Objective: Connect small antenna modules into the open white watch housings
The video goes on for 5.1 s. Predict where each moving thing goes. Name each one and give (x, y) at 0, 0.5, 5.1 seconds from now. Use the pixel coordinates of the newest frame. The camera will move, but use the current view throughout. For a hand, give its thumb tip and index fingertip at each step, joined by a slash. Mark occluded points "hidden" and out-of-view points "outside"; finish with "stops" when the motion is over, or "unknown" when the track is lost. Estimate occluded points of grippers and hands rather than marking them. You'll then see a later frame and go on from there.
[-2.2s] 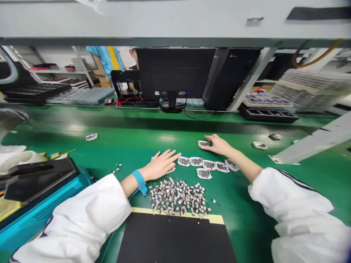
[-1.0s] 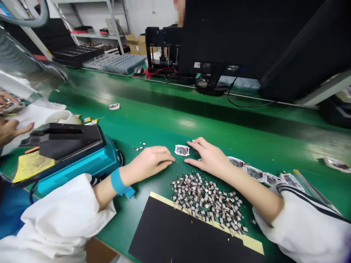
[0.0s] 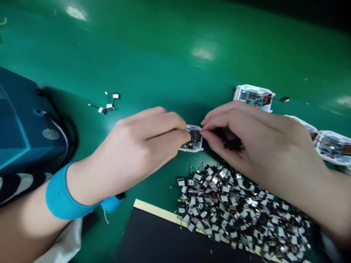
thin black pry tool: (229, 142) (218, 145) hidden
left hand: (182, 140)/(188, 144) (198, 157)/(185, 157) unknown
right hand: (209, 134)/(203, 129) (201, 150)/(195, 127) unknown

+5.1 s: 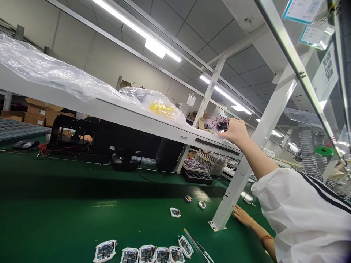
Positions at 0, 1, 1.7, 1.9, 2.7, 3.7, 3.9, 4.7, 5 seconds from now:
thin black pry tool: hidden outside outside outside outside outside outside outside (114, 259)
right hand: (216, 133)/(224, 129) outside outside outside outside outside outside outside outside

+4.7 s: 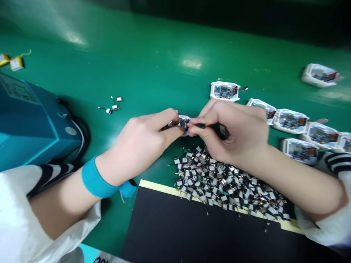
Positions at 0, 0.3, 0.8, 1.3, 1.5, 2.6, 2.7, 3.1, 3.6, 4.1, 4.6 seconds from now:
open white watch housing: (184, 125) (184, 121) (194, 131) (196, 118) (196, 120) (187, 116) (189, 115) (200, 118) (187, 122) (188, 122) (161, 45)
open white watch housing: (225, 91) (225, 91) (225, 91) (225, 91) (225, 91) (225, 91) (225, 91) (225, 91) (225, 91) (225, 91) (216, 94)
left hand: (178, 131)/(177, 136) (178, 134)/(187, 119) (191, 143)/(212, 97) (198, 132)/(202, 87) (199, 136)/(199, 90) (195, 128)/(183, 109) (194, 126)/(177, 106) (194, 132)/(180, 108) (195, 137)/(182, 110) (194, 136)/(183, 112) (170, 59)/(163, 30)

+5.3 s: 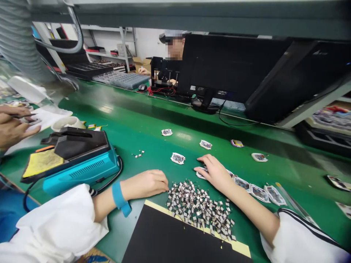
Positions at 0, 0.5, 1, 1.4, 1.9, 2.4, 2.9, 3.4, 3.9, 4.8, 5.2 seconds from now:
open white watch housing: (178, 158) (178, 158) (175, 165) stops
open white watch housing: (202, 173) (209, 174) (217, 174) stops
left hand: (168, 192)/(172, 195) (166, 173)/(170, 172) (173, 166)/(176, 164) (172, 167)/(175, 166) (174, 168)/(176, 166) (176, 166)/(174, 167) stops
right hand: (196, 168)/(198, 162) (181, 165)/(183, 154) (179, 162)/(174, 160) (176, 170)/(174, 160) (177, 170)/(175, 162) (177, 170)/(175, 163) (178, 171)/(176, 163) (178, 171)/(175, 162) (178, 171)/(176, 163) (187, 159)/(183, 159) (185, 164)/(186, 163)

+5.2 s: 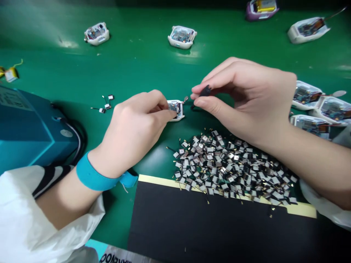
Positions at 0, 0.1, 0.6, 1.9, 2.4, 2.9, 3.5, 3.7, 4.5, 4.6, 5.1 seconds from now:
open white watch housing: (174, 110) (174, 110) (175, 110) (177, 110) (177, 110) (177, 110) (176, 111) (175, 112) (172, 111) (172, 113) (182, 108)
thin black pry tool: (208, 91) (206, 91) (197, 99) (198, 99) (198, 99) (198, 99) (202, 97) (219, 81) (203, 100) (200, 102) (192, 104)
left hand: (173, 113)/(172, 117) (173, 114)/(172, 116) (173, 115)/(173, 116) (176, 113)/(170, 115) (175, 112)/(170, 116) (173, 113)/(169, 115) (177, 113)/(168, 115) (178, 114)/(169, 116) (164, 110)/(170, 107) (165, 110)/(170, 107) (171, 118)/(172, 119)
right hand: (197, 102)/(200, 100) (198, 99)/(197, 101) (179, 120)/(179, 106) (178, 122)/(182, 106) (178, 122)/(183, 106) (179, 120)/(182, 106) (186, 109)/(185, 100) (209, 81)/(190, 87) (184, 115)/(186, 106) (182, 121)/(183, 115) (193, 117)/(187, 124)

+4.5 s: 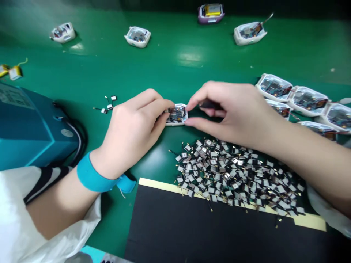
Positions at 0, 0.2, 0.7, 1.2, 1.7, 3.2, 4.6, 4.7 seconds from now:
open white watch housing: (176, 115) (176, 116) (185, 111) (178, 116) (174, 112) (170, 113) hidden hidden
thin black pry tool: (208, 104) (204, 106) (196, 108) hidden hidden hidden hidden hidden
left hand: (168, 113)/(174, 110) (169, 113)/(173, 110) (174, 121)/(175, 123) (168, 121)/(171, 120) (172, 124)/(169, 123) (166, 122)/(171, 121) unknown
right hand: (188, 119)/(190, 110) (185, 124)/(186, 118) (197, 121)/(190, 128) unknown

